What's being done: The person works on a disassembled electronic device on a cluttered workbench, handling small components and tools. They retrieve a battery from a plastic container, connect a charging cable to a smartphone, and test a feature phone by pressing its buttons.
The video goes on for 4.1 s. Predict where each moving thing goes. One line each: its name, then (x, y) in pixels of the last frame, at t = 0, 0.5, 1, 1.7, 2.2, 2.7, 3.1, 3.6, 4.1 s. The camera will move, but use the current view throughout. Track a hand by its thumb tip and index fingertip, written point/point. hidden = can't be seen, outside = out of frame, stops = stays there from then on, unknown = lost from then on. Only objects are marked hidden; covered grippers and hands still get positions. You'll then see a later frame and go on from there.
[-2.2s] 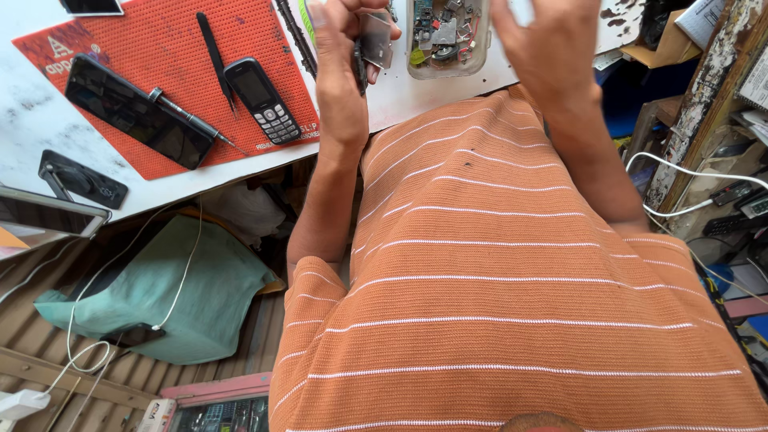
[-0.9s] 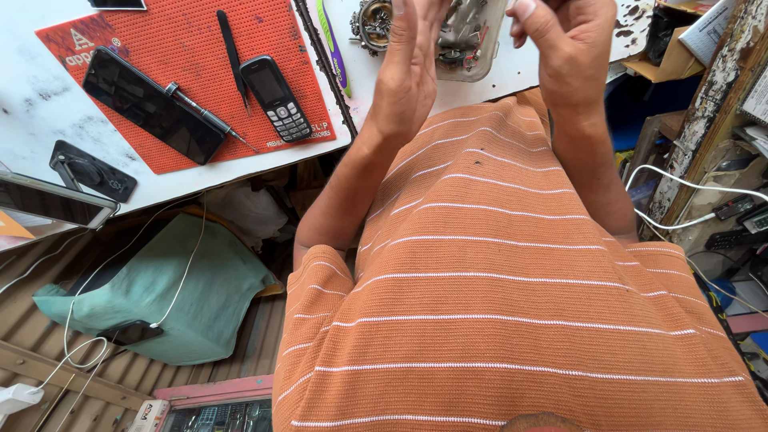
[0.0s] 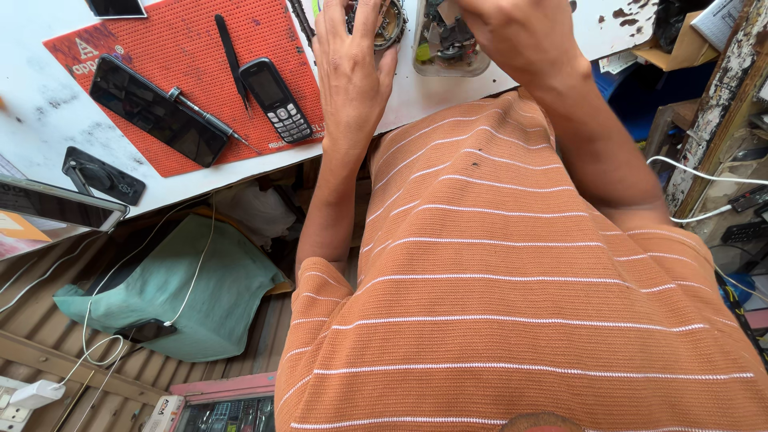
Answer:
round metal speaker magnet with screws: (382, 24) (378, 36) (375, 39) (461, 37) (461, 58) (461, 60) (474, 23) (463, 21) (463, 21)
left hand: (395, 45)/outside (395, 53)/(374, 8) (395, 55)/(370, 14) (456, 67)/(470, 16) (460, 84)/(476, 37) (466, 86)/(472, 35) (474, 57)/outside (393, 5)/outside outside

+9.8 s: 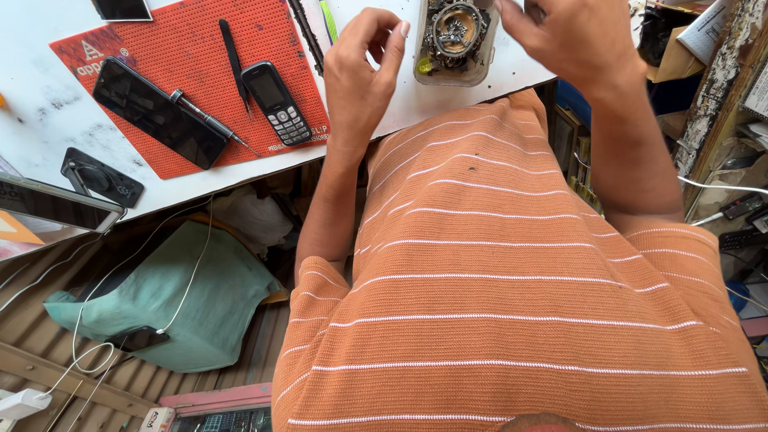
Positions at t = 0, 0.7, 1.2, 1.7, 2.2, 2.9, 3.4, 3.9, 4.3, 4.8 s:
left hand: (404, 25)/(399, 32) (415, 60)/(409, 49) (416, 60)/(411, 52) (416, 62)/(412, 54) (417, 62)/(414, 56) (418, 60)/(412, 54) (419, 57)/(412, 54) (418, 53)/(411, 47) (421, 58)/(414, 55) (417, 59)/(412, 54)
right hand: (505, 9)/(510, 6) (433, 86)/(443, 83) (434, 91)/(434, 69) (434, 92)/(435, 73) (432, 92)/(436, 71) (430, 94)/(429, 68) (428, 91)/(434, 71) (430, 94)/(431, 65) (427, 93)/(434, 67) (432, 99)/(429, 62)

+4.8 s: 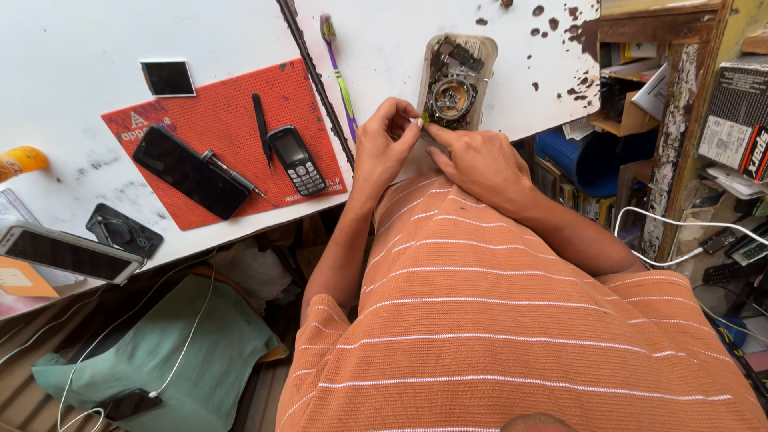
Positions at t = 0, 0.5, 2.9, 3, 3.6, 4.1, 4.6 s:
small clear plastic parts tray: (456, 82) (456, 82) (456, 82) (456, 82) (443, 103) (541, 143) (587, 244)
round metal speaker magnet with screws: (451, 98) (451, 98) (451, 98) (451, 98) (451, 98) (523, 157) (578, 241)
left hand: (418, 124)/(413, 120) (417, 121)/(413, 116) (411, 111)/(407, 109) (419, 110)/(411, 102) (420, 131)/(409, 132) (515, 171)/(512, 162) (567, 233)/(564, 222)

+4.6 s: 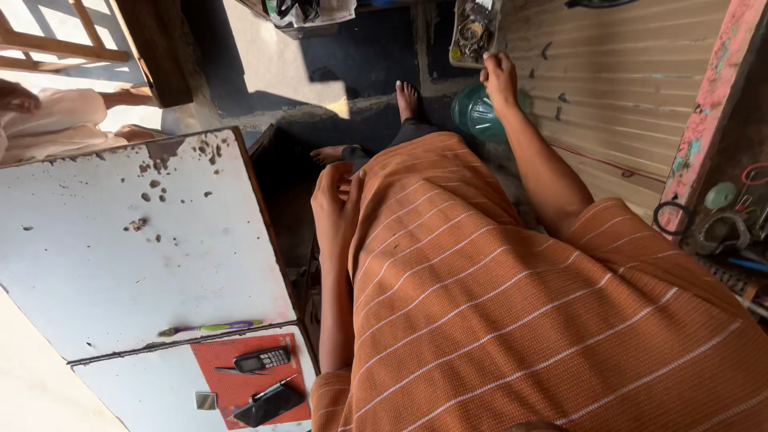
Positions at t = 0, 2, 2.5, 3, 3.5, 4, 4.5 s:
left hand: (362, 171)/(352, 168) (523, 128)/(519, 116) (499, 107)/(495, 96) (480, 121)/(470, 107) (286, 184)/(282, 185) (195, 271)/(195, 267) (188, 269)/(192, 264)

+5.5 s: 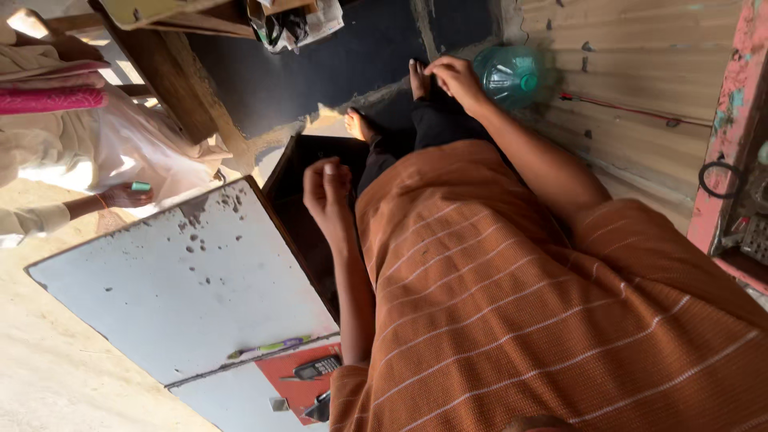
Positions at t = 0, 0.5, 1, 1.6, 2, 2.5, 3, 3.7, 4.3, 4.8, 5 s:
large clear compartment box: hidden hidden hidden outside (494, 43) (495, 98) (306, 213) (232, 277) (209, 273) stops
translucent plastic box lid: hidden hidden hidden outside (493, 40) (488, 97) (305, 212) (227, 278) (167, 364) (122, 396) (160, 386)
left hand: (330, 170)/(340, 168) (397, 155)/(382, 157) (403, 169)/(388, 165) (402, 165)/(388, 161) (402, 152)/(392, 151) (409, 107)/(401, 102) (197, 229)/(178, 204) (89, 255)/(126, 256) (13, 395)/(60, 396) (143, 404)/(181, 413) (192, 348)/(214, 359)
right hand: (433, 69)/(427, 77) outside outside outside (515, 41)/(523, 53) (520, 95)/(539, 94) (377, 171)/(375, 160) (283, 254)/(301, 232) (211, 214)/(264, 213) (200, 205)/(236, 205) (187, 212)/(222, 207)

